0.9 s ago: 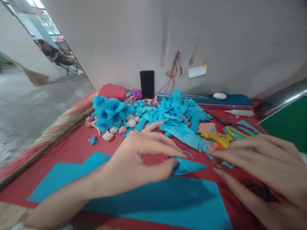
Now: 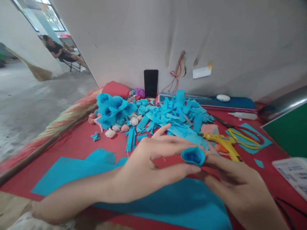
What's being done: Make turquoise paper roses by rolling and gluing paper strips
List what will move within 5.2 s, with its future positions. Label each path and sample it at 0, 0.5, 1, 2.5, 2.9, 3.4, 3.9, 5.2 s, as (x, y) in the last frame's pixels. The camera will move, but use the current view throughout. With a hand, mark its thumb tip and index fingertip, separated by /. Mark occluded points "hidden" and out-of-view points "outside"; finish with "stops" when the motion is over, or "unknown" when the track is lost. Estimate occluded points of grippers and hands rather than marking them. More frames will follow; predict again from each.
rolled turquoise paper rose: (193, 157) (194, 157) (195, 163) (206, 175) (201, 163) (197, 161) (191, 164) (192, 166)
left hand: (197, 172)/(205, 167) (200, 180)/(202, 174) (200, 185)/(201, 179) (197, 179)/(199, 175) (201, 181)/(201, 176) (187, 155)/(194, 167) (182, 159)/(192, 170) (194, 172)/(196, 167)
right hand: (200, 167)/(188, 165) (199, 168)/(191, 170) (194, 171)/(190, 174) (198, 175)/(189, 175) (189, 171)/(181, 174) (185, 172)/(179, 175) (192, 168)/(186, 165) (211, 183)/(199, 171)

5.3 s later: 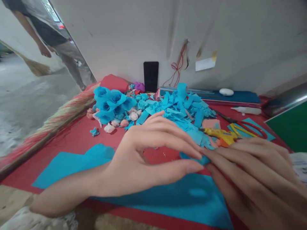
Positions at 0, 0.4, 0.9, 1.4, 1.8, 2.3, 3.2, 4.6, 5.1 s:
rolled turquoise paper rose: (196, 159) (203, 138) (264, 114) (272, 115) (263, 118) (282, 106) (263, 119) (256, 156) (275, 148)
left hand: (201, 168)/(200, 167) (167, 110)/(172, 127) (187, 111)/(185, 107) (220, 147)/(217, 146) (215, 105)/(210, 101) (215, 112)/(210, 109) (167, 126)/(175, 112) (124, 163)/(126, 163) (124, 158)/(129, 157)
right hand: (219, 178)/(203, 167) (216, 150)/(211, 144) (290, 131)/(273, 146) (289, 119)/(257, 123) (275, 122)/(246, 131) (302, 114)/(262, 129) (284, 138)/(253, 136) (234, 173)/(232, 182) (254, 170)/(240, 173)

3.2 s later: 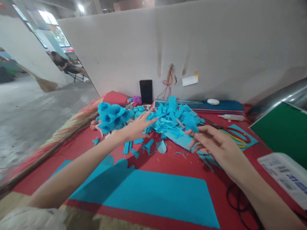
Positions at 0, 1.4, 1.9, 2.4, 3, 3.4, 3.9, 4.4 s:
rolled turquoise paper rose: (191, 125) (180, 144) (186, 139) (188, 144) (189, 146) (188, 154) (199, 130) (210, 122)
turquoise paper petal: (122, 165) (122, 165) (122, 165) (123, 161) (122, 146) (165, 144) (185, 131) (194, 126)
left hand: (151, 133)/(157, 122) (119, 162)/(121, 163) (119, 158)/(124, 159) (120, 159)/(121, 161) (119, 143)/(120, 143) (162, 135)/(165, 124) (165, 119)/(171, 110) (173, 142)/(175, 142)
right hand: (193, 134)/(192, 135) (172, 154)/(170, 158) (179, 151)/(172, 152) (180, 157)/(177, 160) (178, 159)/(179, 162) (173, 163)/(174, 164) (185, 142)/(186, 148) (196, 133)/(191, 134)

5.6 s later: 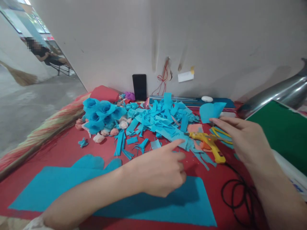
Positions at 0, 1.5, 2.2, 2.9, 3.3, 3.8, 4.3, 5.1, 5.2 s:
rolled turquoise paper rose: (218, 109) (193, 138) (207, 135) (206, 142) (212, 149) (208, 149) (201, 151) (178, 150) (176, 151)
turquoise paper petal: (208, 113) (182, 139) (198, 134) (198, 143) (202, 151) (199, 151) (200, 160) (181, 154) (180, 154)
left hand: (176, 176)/(172, 178) (187, 153)/(193, 158) (189, 152)/(200, 153) (195, 160)/(203, 159) (203, 171)/(200, 171) (203, 170)/(196, 171) (198, 169)/(192, 169) (185, 168)/(183, 158) (186, 167)/(183, 158)
right hand: (215, 119)/(216, 120) (181, 157)/(192, 135) (188, 157)/(190, 155) (183, 167)/(187, 165) (187, 164)/(185, 164) (187, 167)/(181, 163) (184, 165)/(177, 163) unknown

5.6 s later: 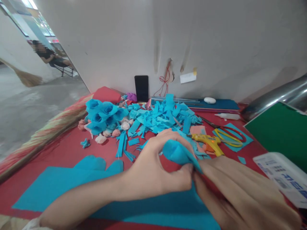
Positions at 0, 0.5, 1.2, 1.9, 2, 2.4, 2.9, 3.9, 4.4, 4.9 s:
rolled turquoise paper rose: (179, 153) (178, 151) (173, 149) (184, 147) (186, 147) (190, 148) (191, 148) (190, 148) (190, 147) (190, 150)
turquoise paper petal: (184, 157) (182, 154) (176, 151) hidden hidden hidden hidden hidden hidden hidden
left hand: (191, 168)/(193, 164) (193, 172)/(197, 144) (183, 170)/(193, 148) (204, 172)/(195, 137) (203, 169)/(198, 145) (204, 170)/(203, 171) (206, 169)/(202, 170) (208, 174)/(209, 171) (212, 174)/(208, 169) (214, 176)/(212, 173)
right hand: (200, 170)/(191, 165) (197, 168)/(194, 163) (193, 172)/(189, 162) unknown

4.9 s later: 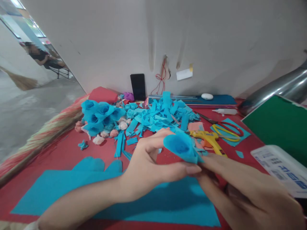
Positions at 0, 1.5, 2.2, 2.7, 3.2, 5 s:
rolled turquoise paper rose: (182, 147) (193, 161) (189, 158) (178, 142) (165, 132) (127, 124)
left hand: (204, 172)/(202, 170) (214, 179)/(212, 159) (203, 169)/(202, 153) (190, 149)/(187, 137) (179, 139)/(174, 132) (144, 126)/(138, 104)

